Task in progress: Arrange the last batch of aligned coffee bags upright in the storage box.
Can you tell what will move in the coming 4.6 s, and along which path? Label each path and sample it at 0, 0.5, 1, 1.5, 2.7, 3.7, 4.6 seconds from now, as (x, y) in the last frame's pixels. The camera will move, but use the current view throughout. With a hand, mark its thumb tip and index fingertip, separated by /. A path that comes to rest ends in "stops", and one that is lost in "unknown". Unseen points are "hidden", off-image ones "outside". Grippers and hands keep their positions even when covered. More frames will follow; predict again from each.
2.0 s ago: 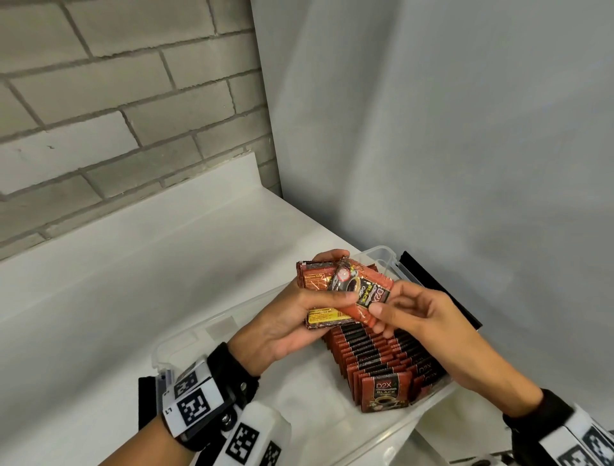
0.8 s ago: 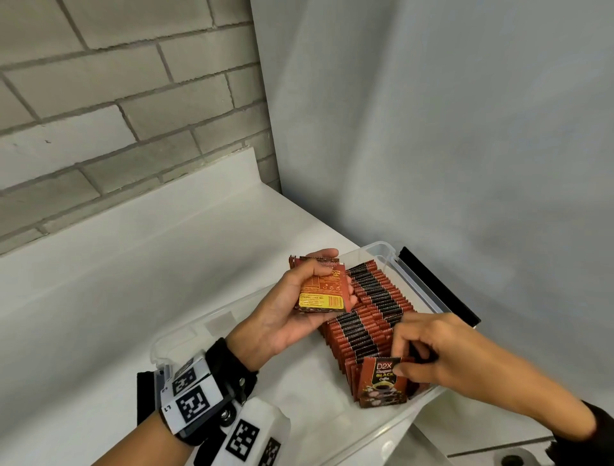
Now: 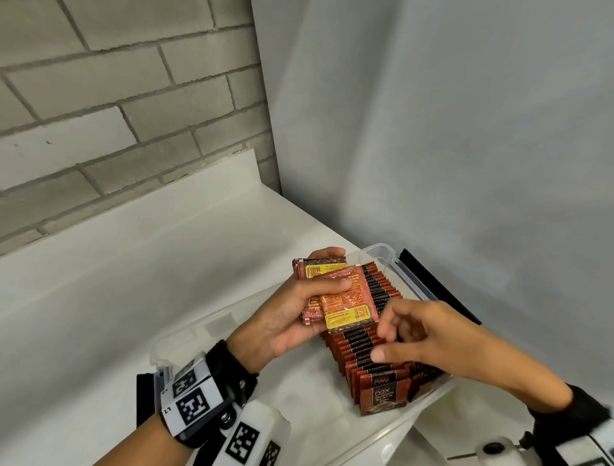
stack of red coffee sachets: (317, 288) (329, 296) (330, 296) (317, 281) (323, 284) (317, 286) (324, 289)
red coffee sachet: (347, 299) (372, 287) (373, 326) (362, 291) (381, 390) (385, 396) (385, 396)
red coffee sachet: hidden hidden hidden hidden hidden (348, 297) (361, 288)
left hand: (354, 289)/(351, 255) (328, 247)/(357, 267) (361, 304)/(367, 275) (348, 285)/(348, 247) (344, 283)/(350, 250) (357, 299)/(357, 255) (359, 284)/(359, 261)
right hand: (372, 360)/(378, 340) (379, 305)/(377, 294) (387, 308)/(369, 301) (372, 318)/(361, 307) (381, 377)/(388, 374) (367, 318)/(366, 302) (383, 307)/(378, 294)

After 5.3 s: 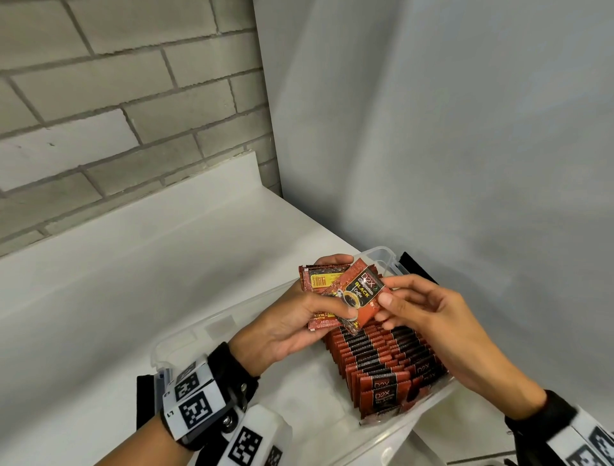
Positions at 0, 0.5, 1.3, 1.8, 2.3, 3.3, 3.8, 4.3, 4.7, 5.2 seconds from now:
stack of red coffee sachets: (321, 291) (330, 295) (331, 295) (323, 288) (333, 297) (325, 289) (328, 292) (330, 293) (331, 293) (322, 291)
red coffee sachet: (357, 294) (381, 399) (391, 409) (393, 412) (393, 412) (393, 412) hidden hidden hidden hidden
red coffee sachet: hidden hidden (338, 300) (348, 306) (370, 284) (359, 303) (390, 405) (393, 411) (394, 412) (393, 404)
red coffee sachet: hidden hidden hidden hidden hidden hidden hidden hidden (339, 296) (347, 305)
left hand: (357, 319)/(361, 263) (351, 274)/(358, 263) (356, 298)/(361, 260) (365, 305)/(374, 281) (335, 252)/(357, 270) (363, 289)/(376, 281) (345, 263)/(354, 269) (350, 290)/(361, 279) (354, 291)/(362, 278) (362, 303)/(368, 285)
right hand: (383, 301)/(376, 285) (403, 387)/(397, 383) (397, 394)/(388, 396) (375, 340)/(374, 321) (390, 295)/(393, 287) (387, 308)/(383, 300) (400, 389)/(391, 387) (400, 393)/(389, 393) (400, 390)/(390, 397) (369, 329)/(367, 312)

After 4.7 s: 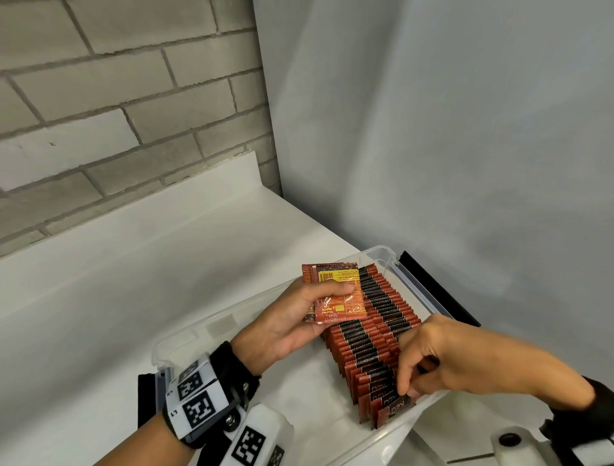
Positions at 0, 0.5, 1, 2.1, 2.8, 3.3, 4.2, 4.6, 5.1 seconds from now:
red coffee sachet: (339, 295) (347, 304) (372, 278) (362, 332) (377, 413) (394, 412) (395, 411) (395, 411) hidden
red coffee sachet: hidden hidden (335, 294) (325, 287) (325, 287) (331, 285) (355, 305) (350, 320) (369, 403)
left hand: (354, 289)/(362, 277) (362, 302)/(368, 284) (340, 256)/(372, 276) (346, 282)/(348, 278) (346, 284)/(349, 277) (350, 284)/(357, 272) (341, 316)/(372, 270) (342, 300)/(347, 295) (310, 320)/(322, 353)
right hand: (400, 389)/(390, 395) (369, 328)/(367, 311) (395, 293)/(396, 282) (393, 327)/(386, 321) (395, 393)/(388, 397) (399, 392)/(388, 397) (370, 308)/(368, 298) (360, 308)/(347, 298) (379, 393)/(369, 393)

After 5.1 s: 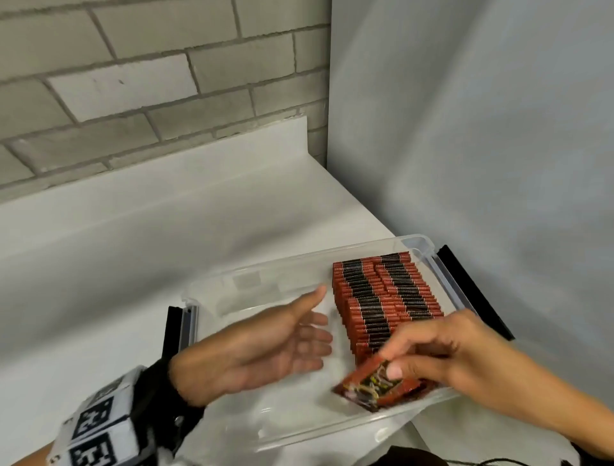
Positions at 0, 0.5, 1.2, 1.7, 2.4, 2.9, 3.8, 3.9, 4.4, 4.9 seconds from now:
red coffee sachet: (375, 382) (399, 394) (404, 395) (408, 395) (403, 388) hidden hidden hidden hidden hidden
left hand: (332, 292)/(337, 326) (368, 317)/(382, 363) (372, 323)/(380, 361) (372, 325)/(382, 364) (372, 323)/(386, 361) (375, 330)/(395, 361) (381, 356)/(391, 378) (373, 366)/(378, 386) (348, 388)/(370, 375) (352, 405)/(382, 387)
right hand: (387, 376)/(377, 373) (407, 387)/(390, 388) (419, 388)/(411, 395) (423, 390)/(411, 394) (414, 384)/(425, 385) (478, 365)/(477, 363) (435, 386)/(427, 384) (423, 384)/(418, 386) (407, 389)/(399, 393) (405, 385)/(406, 377)

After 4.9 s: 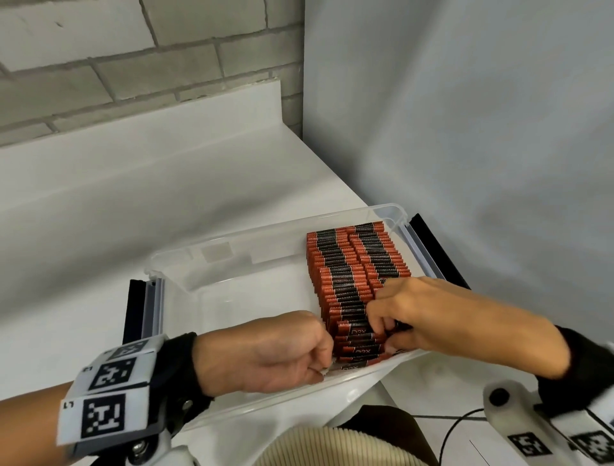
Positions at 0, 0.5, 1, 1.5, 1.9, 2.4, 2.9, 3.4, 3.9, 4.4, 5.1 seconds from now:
left hand: (324, 368)/(353, 350) (328, 363)/(370, 345) (333, 361)/(363, 355) (333, 355)/(370, 329) (338, 358)/(373, 330) (337, 356)/(371, 337) (335, 349)/(371, 325) (328, 330)/(350, 303) (327, 337)/(360, 333) (305, 298)/(317, 273) (334, 363)/(354, 337)
right hand: (376, 347)/(377, 340) (382, 347)/(375, 345) (385, 312)/(373, 313) (419, 332)/(411, 334) (419, 347)/(430, 342) (413, 342)/(416, 344) (385, 330)/(348, 276) (364, 317)/(334, 274) (377, 321)/(339, 290) (380, 283)/(342, 245) (448, 361)/(388, 332)

